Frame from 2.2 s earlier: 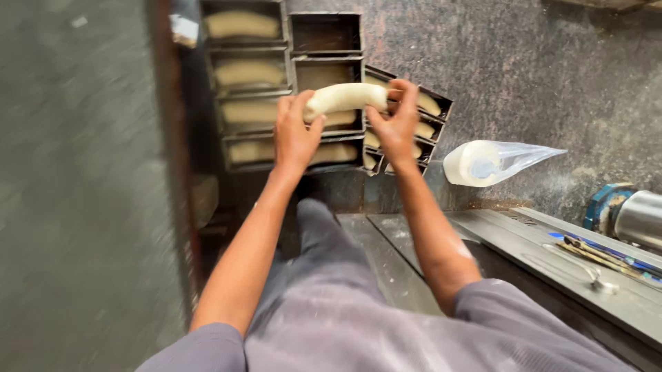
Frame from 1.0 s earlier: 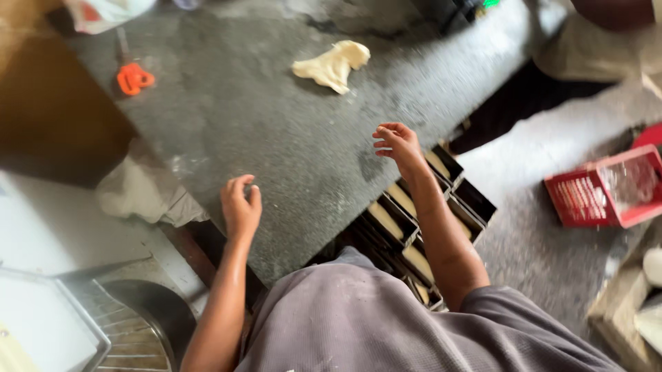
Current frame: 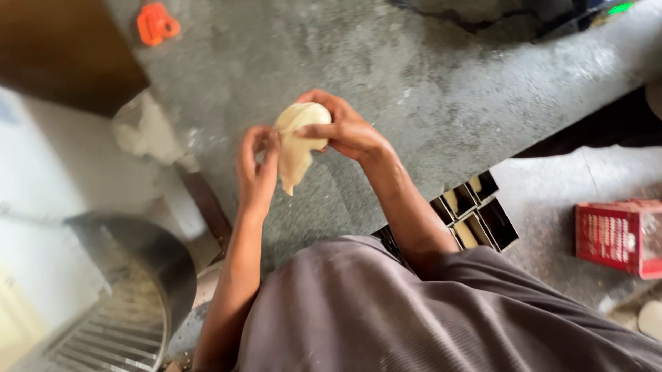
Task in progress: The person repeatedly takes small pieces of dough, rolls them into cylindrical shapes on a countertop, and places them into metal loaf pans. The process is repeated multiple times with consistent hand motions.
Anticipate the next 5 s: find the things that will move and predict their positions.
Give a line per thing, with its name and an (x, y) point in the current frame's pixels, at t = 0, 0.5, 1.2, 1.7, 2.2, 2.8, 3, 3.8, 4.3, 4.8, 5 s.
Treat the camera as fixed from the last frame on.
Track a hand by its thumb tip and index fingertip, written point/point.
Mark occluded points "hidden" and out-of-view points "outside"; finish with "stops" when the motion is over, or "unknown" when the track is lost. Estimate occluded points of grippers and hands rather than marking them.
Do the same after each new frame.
pale dough piece: (298, 139) (322, 242) (292, 207) (329, 154) (287, 135) (324, 167) (324, 161) (352, 177) (322, 174) (311, 133) (312, 130)
left hand: (278, 137)/(273, 126) (318, 157)/(317, 143) (273, 135)/(284, 133) (271, 137)/(262, 127) (285, 176)/(265, 171) (318, 91)/(307, 76) (355, 191)/(340, 156) (315, 168)/(304, 157) (321, 192)/(319, 179) (334, 141)/(324, 138) (329, 128)/(323, 126)
right hand: (297, 130)/(293, 107) (373, 118)/(385, 88) (345, 151)/(320, 145) (422, 74)/(392, 65) (326, 147)/(343, 132) (338, 91)/(340, 70) (339, 178)/(352, 144) (367, 153)/(369, 151) (332, 187)/(334, 159) (333, 137)/(342, 122) (326, 113)/(324, 117)

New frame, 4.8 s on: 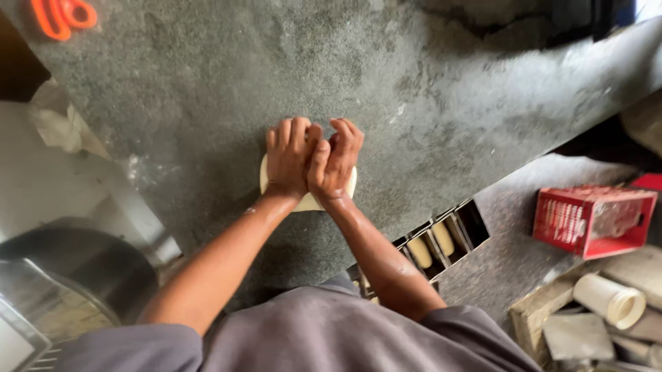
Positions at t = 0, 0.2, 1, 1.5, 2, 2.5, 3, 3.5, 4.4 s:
pale dough piece: (308, 182) (306, 158) (301, 142) (306, 149) (306, 148) (309, 152) (311, 161) (304, 150) (318, 80)
left hand: (325, 141)/(313, 136) (317, 118)/(310, 116) (311, 128)/(303, 124) (320, 103)/(309, 80) (314, 176)/(321, 145) (312, 195)/(313, 164) (312, 128)/(300, 126) (314, 147)/(311, 118) (329, 77)/(326, 39)
right hand: (325, 141)/(336, 122) (315, 105)/(312, 108) (320, 131)/(317, 151) (322, 109)/(338, 87) (300, 173)/(327, 136) (301, 197)/(325, 150) (320, 136)/(330, 123) (317, 154)/(327, 129) (329, 75)/(346, 51)

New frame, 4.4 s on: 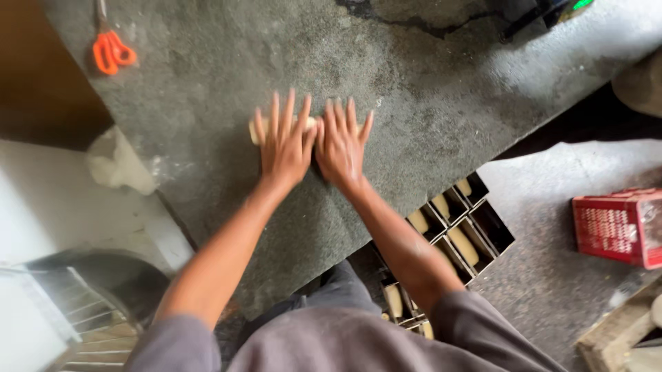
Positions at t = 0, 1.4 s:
pale dough piece: (308, 130) (462, 244)
left hand: (316, 127)/(308, 95) (447, 245)/(438, 223)
right hand: (319, 123)/(330, 99) (467, 257)/(490, 255)

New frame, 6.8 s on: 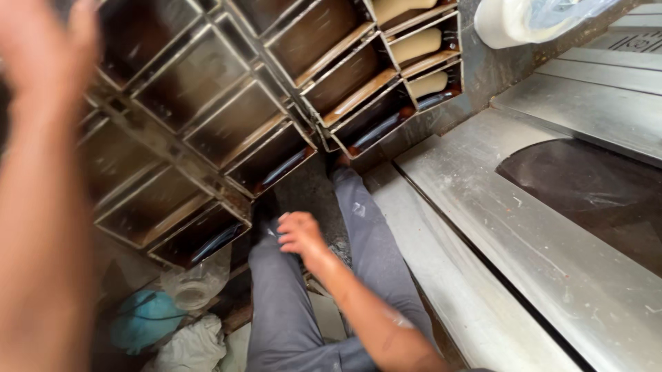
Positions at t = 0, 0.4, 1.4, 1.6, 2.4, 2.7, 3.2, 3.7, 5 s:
strip of four metal loaf pans: (140, 176) (106, 164) (470, 99) (518, 215) (518, 215) (518, 215) (518, 215) hidden hidden
left hand: (96, 27)/(69, 15) outside unknown
right hand: (287, 217)/(290, 217) (232, 220)/(238, 224) (495, 190)/(490, 195) (441, 178)/(437, 179) (488, 340)/(507, 316) outside/(501, 349) (580, 223)/(556, 137) (374, 333)/(388, 179) outside

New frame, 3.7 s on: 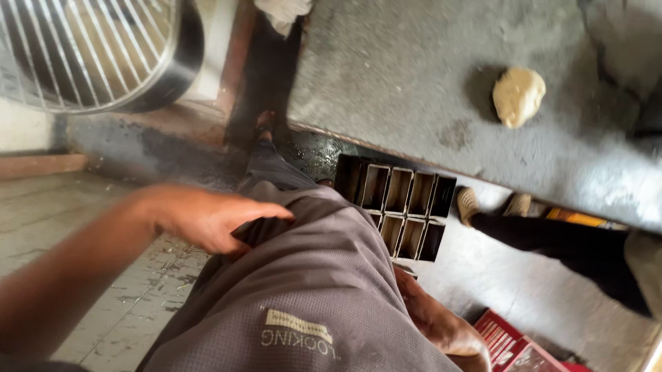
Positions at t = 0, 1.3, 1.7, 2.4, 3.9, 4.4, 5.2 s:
round dough lump: (518, 96) (518, 96) (518, 96) (536, 119) (460, 67) (465, 40) (506, 20)
left hand: (250, 257)/(292, 216) (143, 227)/(242, 192) (221, 205)/(310, 129) (416, 109)/(423, 62) (460, 19)/(484, 3) (432, 20)/outside outside
right hand: (404, 302)/(402, 285) (359, 175)/(341, 130) (418, 244)/(388, 173) (541, 109)/(548, 102) (487, 84)/(492, 65) (503, 70)/(504, 42) (448, 65)/outside

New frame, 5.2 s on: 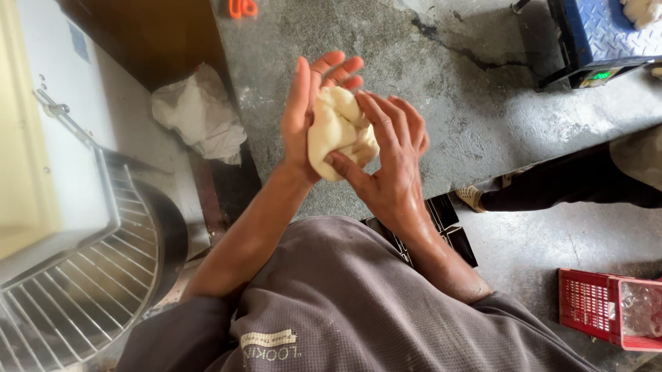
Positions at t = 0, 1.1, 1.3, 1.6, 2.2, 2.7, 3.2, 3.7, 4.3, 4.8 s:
round dough lump: (339, 132) (329, 171) (349, 151) (328, 136) stops
left hand: (297, 71)/(342, 59) (273, 89)/(351, 67) (308, 95)/(327, 86) (295, 132)/(293, 127) (355, 190)/(360, 170) (342, 146)/(339, 141) (339, 145)/(332, 141) (357, 162)/(352, 157) (350, 171)/(344, 152) (399, 203)/(408, 171)
right hand: (332, 164)/(366, 99) (353, 184)/(358, 172) (378, 143)/(379, 143) (409, 133)/(389, 133) (372, 177)/(330, 133) (351, 221)/(331, 138) (338, 230)/(337, 146) (337, 228)/(350, 155) (334, 218)/(337, 162) (427, 167)/(383, 146)

